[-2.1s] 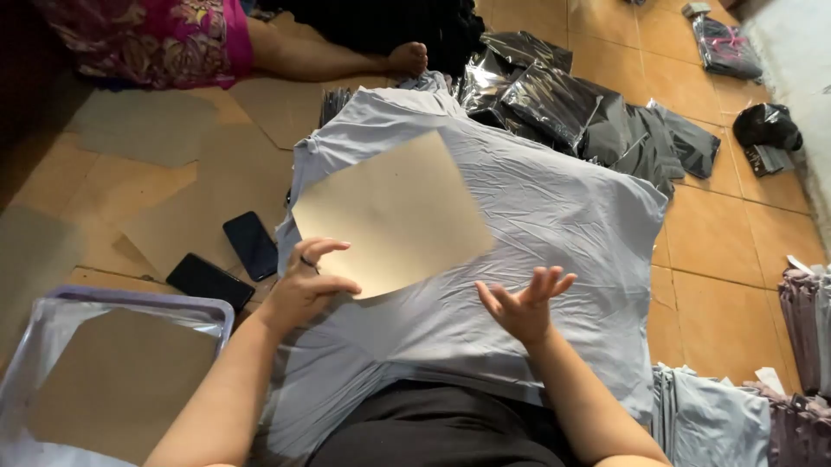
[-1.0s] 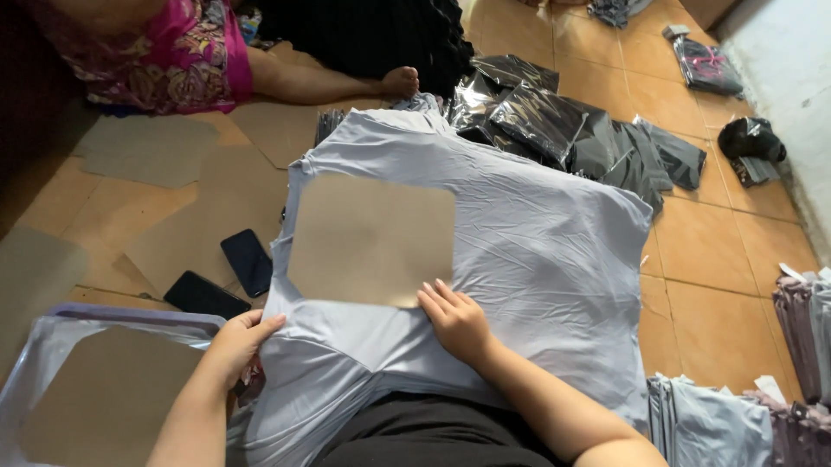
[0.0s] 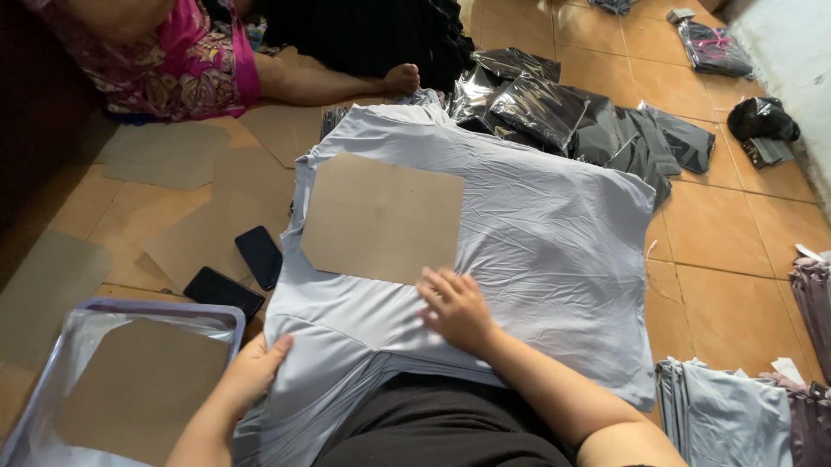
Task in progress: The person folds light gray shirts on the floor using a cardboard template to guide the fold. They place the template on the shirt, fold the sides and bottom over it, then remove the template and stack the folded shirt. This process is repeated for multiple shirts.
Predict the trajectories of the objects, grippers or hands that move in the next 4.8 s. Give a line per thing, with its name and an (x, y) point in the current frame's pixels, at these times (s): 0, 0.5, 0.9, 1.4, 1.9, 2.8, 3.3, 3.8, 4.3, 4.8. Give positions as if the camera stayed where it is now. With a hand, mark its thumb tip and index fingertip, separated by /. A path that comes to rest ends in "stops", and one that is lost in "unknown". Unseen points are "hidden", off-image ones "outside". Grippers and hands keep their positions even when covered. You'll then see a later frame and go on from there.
light gray long-sleeved shirt: (474, 246) (483, 252) (484, 241) (485, 214) (477, 231) (487, 200) (474, 222) (459, 237) (447, 192) (423, 243)
left hand: (289, 334)/(296, 332) (276, 373)/(287, 385) (209, 460)/(241, 412) (218, 346)/(284, 319) (389, 105)/(379, 78) (375, 271)/(397, 238) (365, 270)/(386, 245) (393, 340)/(397, 298) (371, 275)/(362, 212) (357, 248)/(345, 202)
right hand: (417, 310)/(418, 288) (400, 358)/(412, 321) (430, 331)/(417, 321) (623, 359)/(607, 340) (646, 263)/(650, 257) (603, 319)/(607, 290) (640, 312)/(625, 292) (667, 358)/(641, 319) (431, 232)/(421, 229) (522, 41)/(523, 40)

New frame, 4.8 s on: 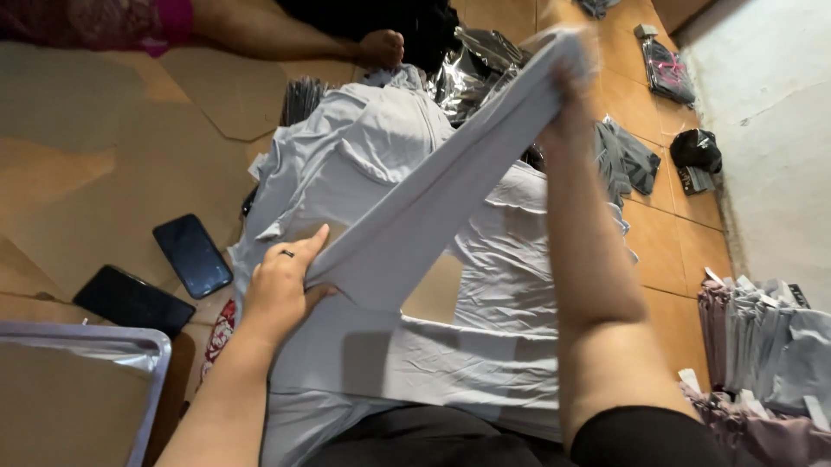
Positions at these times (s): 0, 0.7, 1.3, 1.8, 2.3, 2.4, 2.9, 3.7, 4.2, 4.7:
light gray long-sleeved shirt: (435, 311) (460, 303) (463, 297) (448, 287) (441, 293) (440, 296) (437, 290) (460, 297) (446, 307) (439, 307)
left hand: (335, 288)/(323, 228) (298, 283)/(323, 271) (342, 279)/(346, 266) (407, 279)/(399, 237) (405, 282)/(398, 241) (412, 278)/(399, 243) (356, 146)/(327, 150) (398, 137)/(376, 143) (323, 309)/(301, 320) (311, 301)/(294, 313)
right hand: (559, 67)/(555, 61) (669, 206)/(668, 209) (583, 295)/(574, 288) (449, 238)/(453, 235) (442, 252)/(445, 255) (444, 248)/(445, 256) (440, 250)/(446, 259) (434, 256)/(442, 249) (439, 255)/(435, 257) (648, 297)/(631, 298)

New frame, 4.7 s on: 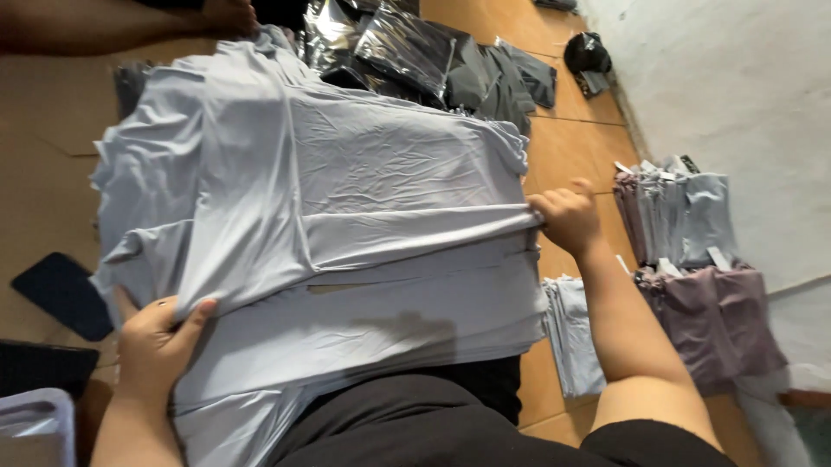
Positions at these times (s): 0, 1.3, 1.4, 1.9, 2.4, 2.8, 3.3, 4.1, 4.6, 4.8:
light gray long-sleeved shirt: (351, 272) (335, 285) (332, 286) (325, 284) (357, 289) (348, 291) (377, 273) (371, 274) stops
left hand: (207, 307)/(195, 324) (202, 304)/(199, 323) (202, 303)/(200, 322) (222, 319)/(219, 305) (223, 284)/(222, 307) (299, 277)/(286, 227) (368, 319)/(366, 246) stops
right hand: (547, 204)/(533, 210) (273, 136)/(297, 136) (267, 132)/(284, 131) (615, 200)/(631, 161) (581, 261)/(580, 249) (513, 247)/(510, 250) (536, 233)/(532, 230) (538, 227)/(553, 203) (517, 235)/(523, 211) (525, 243)/(526, 228)

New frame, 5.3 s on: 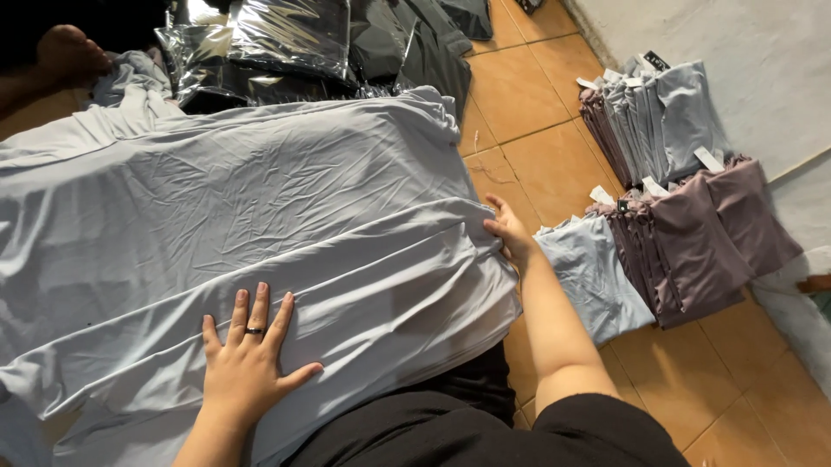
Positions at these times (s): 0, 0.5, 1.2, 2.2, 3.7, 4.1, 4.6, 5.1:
light gray long-sleeved shirt: (305, 322) (310, 323) (300, 334) (260, 331) (292, 300) (285, 305) (285, 307) (293, 300)
left hand: (320, 369)/(288, 297) (321, 369)/(291, 298) (322, 369)/(292, 299) (421, 262)/(416, 253) (174, 348)/(144, 325) (193, 381)/(168, 343) (299, 301)/(272, 258) (223, 291)/(182, 256)
right hand: (485, 222)/(487, 194) (506, 225)/(496, 216) (449, 259)/(443, 216) (409, 329)/(406, 317) (369, 254)/(371, 221) (374, 335)/(360, 309) (301, 289)/(281, 250) (347, 288)/(354, 234)

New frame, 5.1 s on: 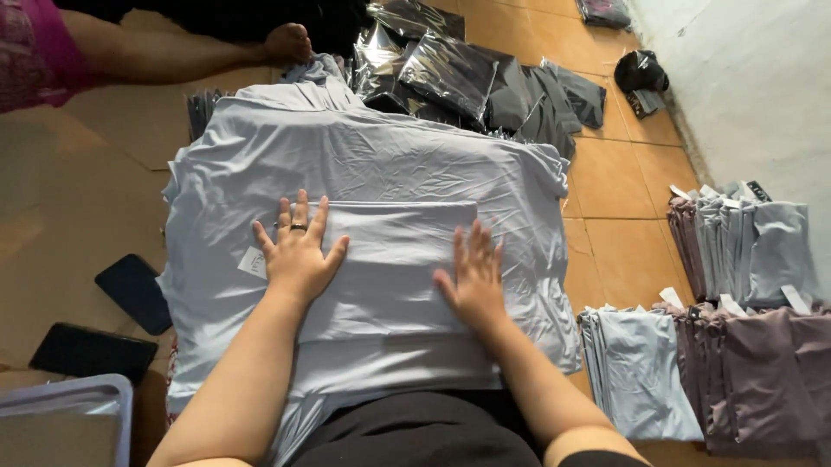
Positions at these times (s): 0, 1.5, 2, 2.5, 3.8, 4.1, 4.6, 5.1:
light gray long-sleeved shirt: (387, 269) (614, 276) (668, 369) (649, 359) stops
brown cardboard template: (55, 438) (55, 438) (55, 438) (55, 438) (55, 438) (55, 438) outside outside
left hand: (347, 237)/(325, 201) (246, 219)/(262, 200) unknown
right hand: (435, 274)/(458, 231) (648, 336)/(647, 331) (673, 404)/(676, 426) (652, 375)/(672, 385) (466, 236)/(470, 210) (469, 236)/(473, 210) (456, 238)/(460, 211) (465, 243)/(469, 217)

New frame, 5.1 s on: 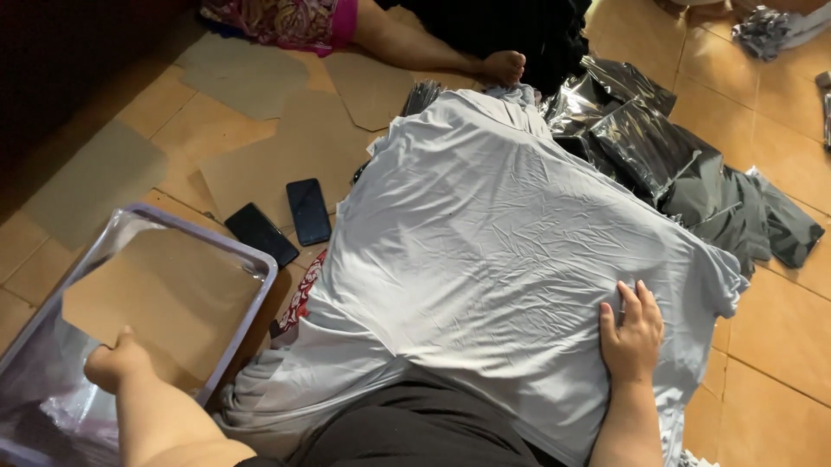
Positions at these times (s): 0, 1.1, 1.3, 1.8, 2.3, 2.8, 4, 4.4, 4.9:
brown cardboard template: (162, 305) (442, 216) (494, 175) (442, 210) stops
light gray long-sleeved shirt: (513, 259) (513, 259) (513, 259) (536, 258) (527, 266) (516, 271) (509, 264) (523, 265) (503, 260)
left hand: (126, 327)/(124, 340) (348, 236)/(354, 249) (338, 261)/(313, 225) (335, 290)/(322, 284) (319, 319)/(307, 325) (312, 304)/(307, 293) (215, 414)/(267, 335) (444, 133)/(455, 99) (434, 245)/(449, 206)
right hand: (606, 307)/(621, 285) (528, 286)/(536, 286) (575, 271)/(567, 244) (466, 295)/(448, 274) (460, 291)/(446, 270) (406, 372)/(410, 321) (666, 456)/(650, 421) (716, 364)/(717, 355) (708, 342)/(711, 338)

